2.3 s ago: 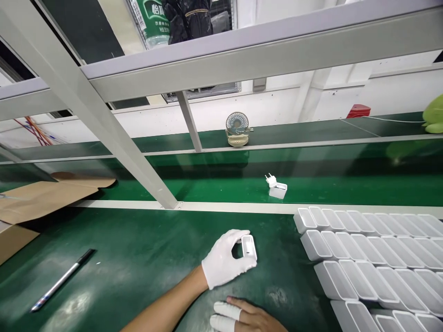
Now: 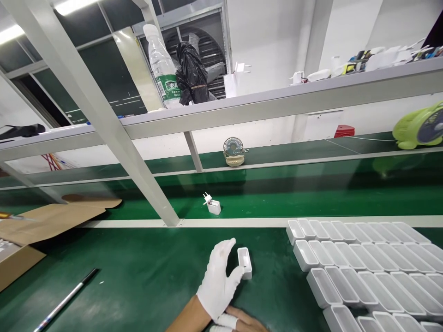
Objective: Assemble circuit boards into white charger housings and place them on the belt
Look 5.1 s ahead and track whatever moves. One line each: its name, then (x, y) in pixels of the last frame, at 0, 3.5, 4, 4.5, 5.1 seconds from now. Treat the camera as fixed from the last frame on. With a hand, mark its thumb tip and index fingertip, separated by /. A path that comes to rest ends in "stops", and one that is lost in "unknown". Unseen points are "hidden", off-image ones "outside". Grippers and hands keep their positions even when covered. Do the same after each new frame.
left hand: (239, 267)/(235, 243) (243, 279)/(241, 246) (242, 273)/(244, 249) stops

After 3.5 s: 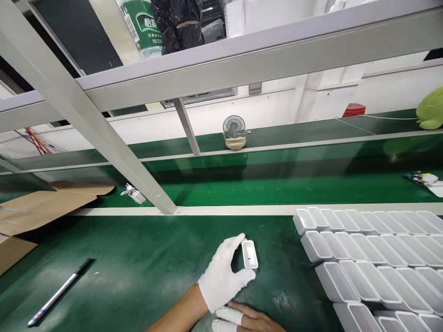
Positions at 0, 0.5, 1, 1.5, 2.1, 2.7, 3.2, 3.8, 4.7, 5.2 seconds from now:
white charger housing: (250, 255) (250, 253) (250, 252) (250, 253) (247, 256) (242, 260) (243, 265) (242, 263) (234, 256) (231, 258)
circuit board with wired white plug cap: (423, 180) (423, 180) (423, 180) (423, 180) (423, 180) (423, 180) (423, 180) (423, 180) (264, 193) (236, 211)
left hand: (246, 271)/(243, 237) (245, 266)/(246, 240) (245, 264)/(246, 239) (245, 264)/(247, 240) (251, 268)/(250, 240) (247, 275)/(251, 239) (252, 275)/(250, 255) (252, 270)/(249, 259) (245, 272)/(238, 239) (241, 277)/(236, 242)

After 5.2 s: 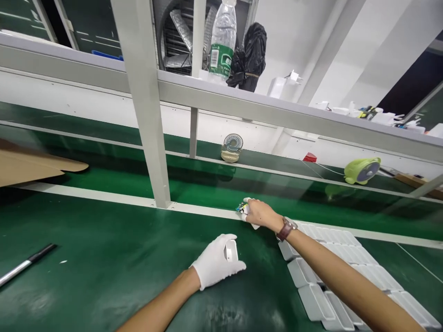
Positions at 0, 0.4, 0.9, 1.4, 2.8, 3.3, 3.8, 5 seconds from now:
white charger housing: (231, 251) (225, 242) (228, 243) (234, 255) (233, 265) (235, 266) (236, 264) (242, 265)
circuit board with wired white plug cap: (244, 209) (251, 261) (280, 256) (281, 263) (254, 265) (254, 265) (256, 263) (254, 253)
left hand: (243, 264)/(236, 238) (236, 248)/(229, 231) (238, 262)/(232, 232) (237, 266)/(239, 236) (240, 275)/(241, 253) (240, 272)/(241, 259) (242, 271)/(241, 259) (245, 274)/(245, 259)
right hand: (246, 215)/(247, 209) (250, 273)/(245, 256) (265, 262)/(260, 240) (266, 276)/(266, 253) (259, 279)/(256, 251) (258, 279)/(256, 250) (258, 278)/(257, 250) (259, 272)/(254, 258)

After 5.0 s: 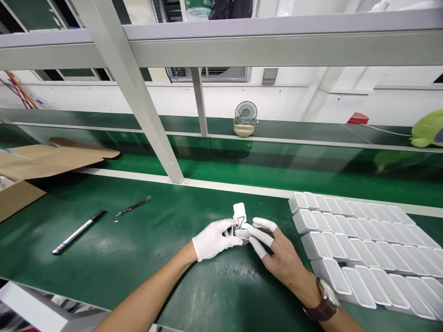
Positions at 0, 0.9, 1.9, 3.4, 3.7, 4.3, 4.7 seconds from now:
white charger housing: (241, 233) (239, 234) (230, 228) (232, 237) (233, 237) (235, 239) (243, 237)
circuit board with wired white plug cap: (240, 224) (250, 240) (248, 231) (242, 237) (242, 237) (244, 238) (238, 230)
left hand: (244, 241)/(246, 228) (240, 239)/(244, 227) (240, 239)/(237, 216) (250, 264)/(236, 240) (251, 262)/(240, 236) (253, 260)/(244, 232) (248, 249)/(247, 231)
right hand: (258, 241)/(250, 228) (250, 247)/(248, 225) (261, 247)/(259, 227) (255, 255)/(252, 236) (256, 257)/(252, 236) (254, 256)/(251, 234) (255, 250)/(253, 230)

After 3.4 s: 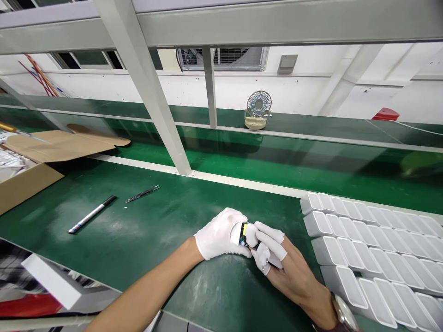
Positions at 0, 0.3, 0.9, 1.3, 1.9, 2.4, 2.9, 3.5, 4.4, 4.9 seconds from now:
white charger housing: (237, 233) (238, 233) (240, 235) (249, 234) (253, 234) (245, 236) (242, 235) (248, 236) stops
circuit board with wired white plug cap: (248, 234) (248, 235) (250, 236) (244, 226) (248, 226) (246, 226) (238, 230) stops
left hand: (255, 262)/(242, 236) (255, 260)/(245, 232) (258, 259)/(250, 229) (254, 247)/(253, 228) (249, 233)/(251, 220) (236, 220)/(244, 205) (243, 241)/(249, 228) (245, 236)/(238, 229) (244, 238)/(237, 231) (242, 239)/(237, 233)
right hand: (261, 254)/(259, 234) (261, 255)/(259, 235) (260, 255)/(259, 233) (261, 249)/(261, 229) (258, 251)/(249, 236) (257, 247)/(248, 236) (247, 248)/(238, 237) (246, 246)/(241, 234) (249, 250)/(250, 235) (249, 251)/(247, 240)

